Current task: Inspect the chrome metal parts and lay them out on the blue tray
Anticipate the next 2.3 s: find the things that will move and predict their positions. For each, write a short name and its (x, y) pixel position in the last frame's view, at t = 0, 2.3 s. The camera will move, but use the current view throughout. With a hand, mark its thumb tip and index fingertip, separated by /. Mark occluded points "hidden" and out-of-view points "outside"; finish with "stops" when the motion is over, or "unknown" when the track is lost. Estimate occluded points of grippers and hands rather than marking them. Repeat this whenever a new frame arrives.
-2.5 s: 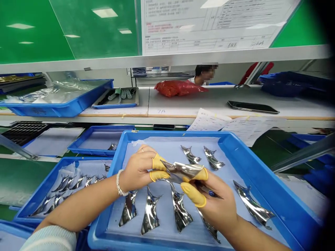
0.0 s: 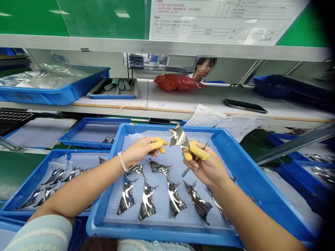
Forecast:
left hand: (164, 142)/(164, 146) (112, 222)/(107, 190)

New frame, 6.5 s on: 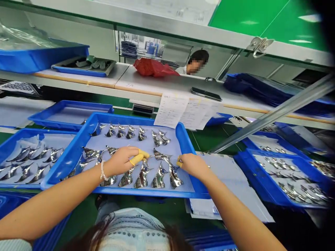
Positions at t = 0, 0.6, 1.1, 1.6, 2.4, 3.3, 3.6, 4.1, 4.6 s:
chrome metal part: (175, 178) (164, 164) (151, 154) (144, 148) (142, 142) (144, 145) (144, 152) (183, 172) hidden
left hand: (143, 157)/(146, 160) (152, 162)/(156, 162) (143, 147)/(149, 155) (138, 144)/(140, 149) (134, 137)/(134, 144) (133, 146)/(133, 150) (141, 149)/(140, 156) (139, 140)/(143, 141) (140, 145)/(143, 147)
right hand: (179, 163)/(179, 163) (167, 152)/(170, 155) (152, 141)/(155, 144) (151, 135)/(148, 135) (143, 152)/(145, 155) (144, 155)/(143, 159) (150, 148)/(146, 145) (190, 161)/(186, 163) (164, 169)/(166, 170)

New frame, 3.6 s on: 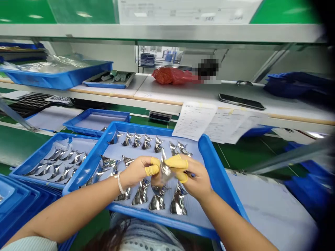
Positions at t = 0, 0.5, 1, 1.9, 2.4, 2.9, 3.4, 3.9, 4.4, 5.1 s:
chrome metal part: (163, 172) (211, 199) hidden hidden hidden (183, 185) stops
chrome metal part: (178, 202) (178, 202) (179, 202) (139, 144) (141, 141) (125, 137) (123, 149) (172, 194) (162, 192) (162, 192)
chrome metal part: (182, 174) (182, 174) (182, 174) (182, 174) (182, 174) (182, 174) (182, 174) (182, 174) (180, 173) (173, 168)
left hand: (160, 169)/(159, 176) (157, 155)/(161, 155) (158, 161)/(161, 162) (140, 151)/(140, 157) (143, 155)/(146, 153) (134, 156)/(136, 160) (148, 162)/(151, 165) (141, 154)/(147, 154) (139, 155)/(146, 156) (139, 158)/(147, 159)
right hand: (171, 171)/(166, 166) (222, 187)/(215, 189) (185, 191)/(188, 193) (159, 150)/(152, 156) (154, 159)/(155, 160) (146, 166)/(145, 166) (154, 161)/(152, 160) (190, 188)/(186, 190) (186, 171)/(186, 170) (176, 166)/(174, 165)

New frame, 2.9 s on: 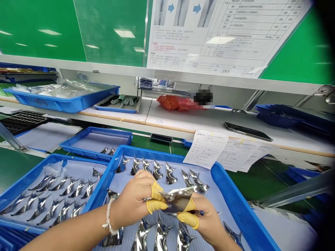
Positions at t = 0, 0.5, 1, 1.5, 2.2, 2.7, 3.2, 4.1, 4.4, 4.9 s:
chrome metal part: (179, 198) (194, 228) outside outside stops
chrome metal part: (184, 237) (184, 237) (184, 237) (184, 237) (184, 237) (184, 237) outside (161, 185) (160, 184) (164, 189)
left hand: (168, 208)/(164, 208) (178, 211)/(178, 211) (166, 197)/(172, 196) (165, 199)/(172, 199) (166, 203)/(175, 205) (165, 202)/(173, 206) (166, 205)/(175, 209) (161, 187)/(155, 196) (157, 185)/(152, 201) (156, 194)/(155, 199)
right hand: (180, 219)/(175, 216) (195, 217)/(186, 210) (218, 238)/(213, 240) (206, 210)/(204, 208) (194, 202)/(190, 201) (193, 216)/(185, 211) (187, 232)/(190, 234) (179, 199)/(169, 202) (171, 209)/(168, 207) (162, 215)/(159, 212)

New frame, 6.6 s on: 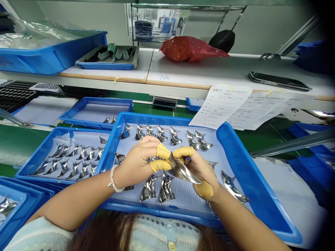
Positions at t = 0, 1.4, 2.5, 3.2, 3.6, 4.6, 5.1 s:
chrome metal part: hidden (193, 171) (185, 195) (191, 196) stops
chrome metal part: (166, 189) (166, 189) (166, 189) (167, 189) (180, 166) (171, 145) (180, 150)
left hand: (174, 171)/(170, 166) (178, 174)/(175, 171) (162, 145)/(168, 138) (159, 143)/(165, 140) (176, 155)/(177, 163) (167, 149)/(166, 150) (169, 155)/(166, 159)
right hand: (211, 193)/(174, 159) (184, 190)/(188, 187) (174, 173)/(180, 174) (174, 176)/(176, 177) (176, 142)/(170, 141) (177, 164)/(174, 162) (174, 166)/(172, 166)

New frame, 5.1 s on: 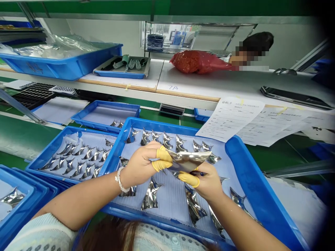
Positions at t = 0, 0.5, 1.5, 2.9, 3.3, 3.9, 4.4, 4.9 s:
chrome metal part: (187, 160) (184, 159) (186, 178) (171, 159) (173, 155) (168, 150) stops
left hand: (176, 164)/(172, 168) (177, 167)/(172, 161) (180, 172)/(179, 171) (169, 146)/(161, 154) (168, 149)/(165, 154) (166, 148)/(163, 153) (166, 151)/(162, 151) (166, 149)/(163, 150)
right hand: (179, 175)/(177, 175) (172, 173)/(172, 176) (183, 189)/(186, 181) (179, 174)/(175, 175) (179, 174)/(174, 174) (161, 187)/(161, 184) (162, 183)/(161, 183) (156, 196)/(157, 193)

